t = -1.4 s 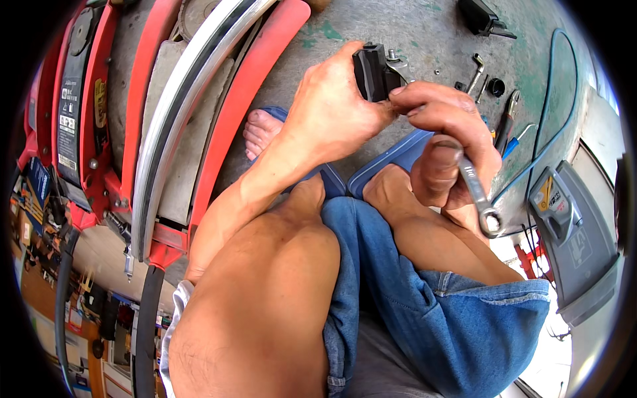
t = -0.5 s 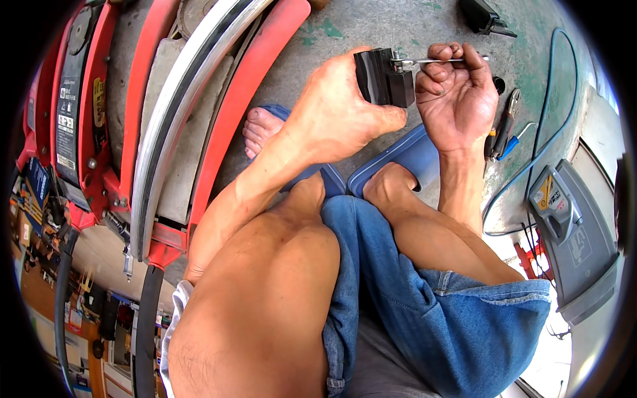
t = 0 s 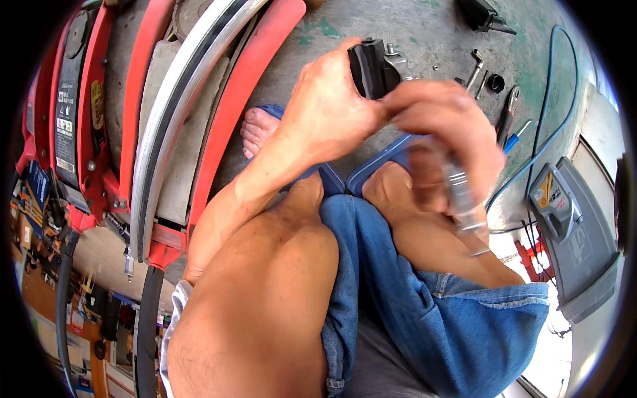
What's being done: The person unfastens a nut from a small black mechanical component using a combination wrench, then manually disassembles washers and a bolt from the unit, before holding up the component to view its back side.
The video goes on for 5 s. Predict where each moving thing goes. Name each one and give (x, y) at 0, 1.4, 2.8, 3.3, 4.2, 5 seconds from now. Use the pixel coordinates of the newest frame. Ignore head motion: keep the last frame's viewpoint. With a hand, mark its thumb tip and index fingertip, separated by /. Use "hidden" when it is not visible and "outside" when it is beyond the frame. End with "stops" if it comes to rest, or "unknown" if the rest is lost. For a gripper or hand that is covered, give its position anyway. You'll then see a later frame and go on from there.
silver combination wrench: (446, 154) (463, 95) (442, 149) (474, 71) (446, 61) (493, 84)
right hand: (456, 137)/(427, 111) (446, 99)/(436, 84) (402, 125)/(406, 106) (513, 71)/(490, 70) (475, 51)/(462, 55) (531, 91)/(493, 80)

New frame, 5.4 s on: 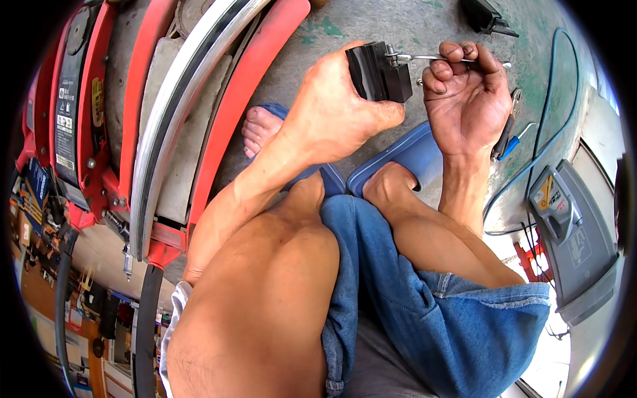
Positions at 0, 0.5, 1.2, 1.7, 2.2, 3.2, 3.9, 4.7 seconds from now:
silver combination wrench: (455, 59) (475, 74) (472, 70) (463, 67) (498, 104) (448, 163) (466, 65) (464, 66)
left hand: (401, 112)/(383, 83) (395, 110)/(380, 83) (392, 107)/(378, 79) (385, 108)/(372, 80) (390, 104)/(375, 77) (389, 100)/(371, 73) (389, 110)/(376, 79) (388, 115)/(375, 83)
right hand: (490, 54)/(476, 58) (496, 68)/(475, 68) (511, 71)/(488, 68) (491, 62)/(467, 57) (525, 109)/(488, 92) (439, 155)/(428, 130) (508, 60)/(491, 66) (492, 59)/(467, 57)

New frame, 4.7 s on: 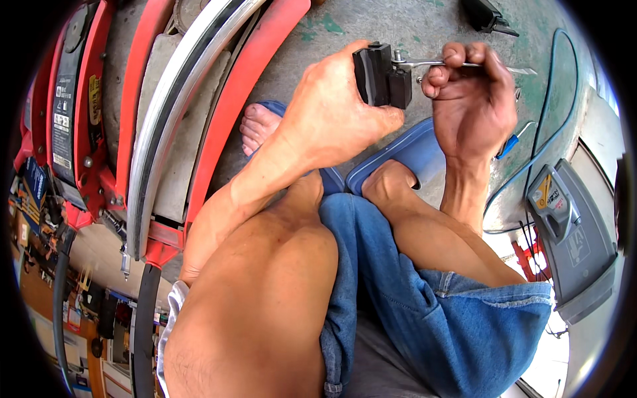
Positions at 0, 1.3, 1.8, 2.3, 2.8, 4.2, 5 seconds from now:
silver combination wrench: (467, 65) (445, 56) (463, 161) (451, 58) (498, 153) (479, 76) (463, 59)
left hand: (389, 112)/(377, 80) (391, 109)/(380, 80) (388, 94)/(369, 68) (391, 106)/(380, 77) (392, 99)/(377, 68) (393, 108)/(382, 78) (400, 109)/(383, 81)
right hand: (495, 58)/(470, 55) (468, 46)/(456, 51) (430, 148)/(438, 121) (481, 48)/(470, 55) (510, 155)/(477, 125) (500, 69)/(480, 69) (501, 57)/(487, 61)

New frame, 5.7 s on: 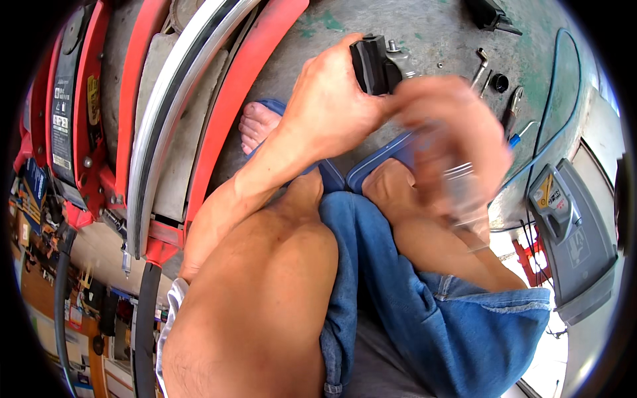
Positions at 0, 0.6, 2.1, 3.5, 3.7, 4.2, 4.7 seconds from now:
silver combination wrench: (450, 154) (468, 59) (455, 54) (455, 52) (449, 50) (478, 79) (490, 70)
left hand: (393, 94)/(372, 70) (395, 105)/(380, 77) (397, 109)/(382, 77) (404, 109)/(388, 73) (400, 107)/(383, 73) (394, 102)/(376, 71) (397, 102)/(378, 75)
right hand: (430, 109)/(421, 101) (510, 59)/(491, 63) (487, 46)/(475, 50) (496, 46)/(482, 50) (482, 40)/(469, 44) (503, 85)/(466, 76) (538, 78)/(508, 71)

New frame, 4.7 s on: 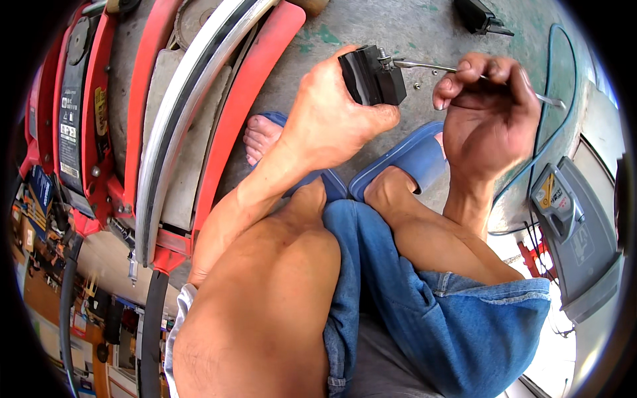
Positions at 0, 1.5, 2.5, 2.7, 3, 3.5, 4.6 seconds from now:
small black mechanical component with bolt and nut: (372, 76) (378, 81) (382, 86) (373, 82) (371, 72) (379, 80) (372, 77)
silver combination wrench: (481, 77) (454, 61) (467, 71) (480, 96) (388, 171) (484, 83) (432, 167)
left hand: (394, 113)/(376, 88) (400, 120)/(384, 83) (387, 119)/(379, 68) (388, 114)/(372, 71) (383, 103)/(364, 68) (398, 119)/(384, 82) (398, 106)/(373, 73)
right hand: (528, 81)/(498, 76) (489, 52)/(477, 58) (495, 60)/(474, 63) (508, 96)/(470, 89) (348, 141)/(374, 123) (517, 86)/(483, 80) (404, 158)/(406, 121)

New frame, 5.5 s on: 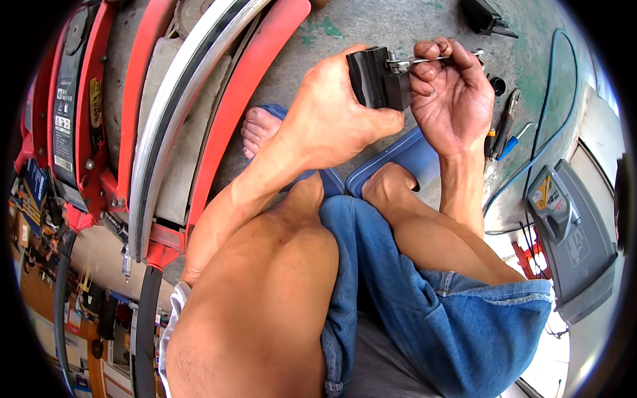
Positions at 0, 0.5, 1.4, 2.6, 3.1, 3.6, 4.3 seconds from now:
silver combination wrench: (436, 59) (463, 143) (485, 88) (492, 81) (491, 106) (480, 108) (471, 84)
left hand: (399, 119)/(387, 83) (396, 106)/(377, 79) (397, 109)/(382, 76) (398, 120)/(389, 81) (397, 110)/(381, 83) (396, 101)/(381, 78) (383, 107)/(372, 77)
right hand: (467, 47)/(455, 53) (431, 116)/(415, 99) (516, 92)/(479, 81) (514, 78)/(486, 65) (512, 106)/(467, 79) (468, 98)/(443, 78) (467, 72)/(440, 69)

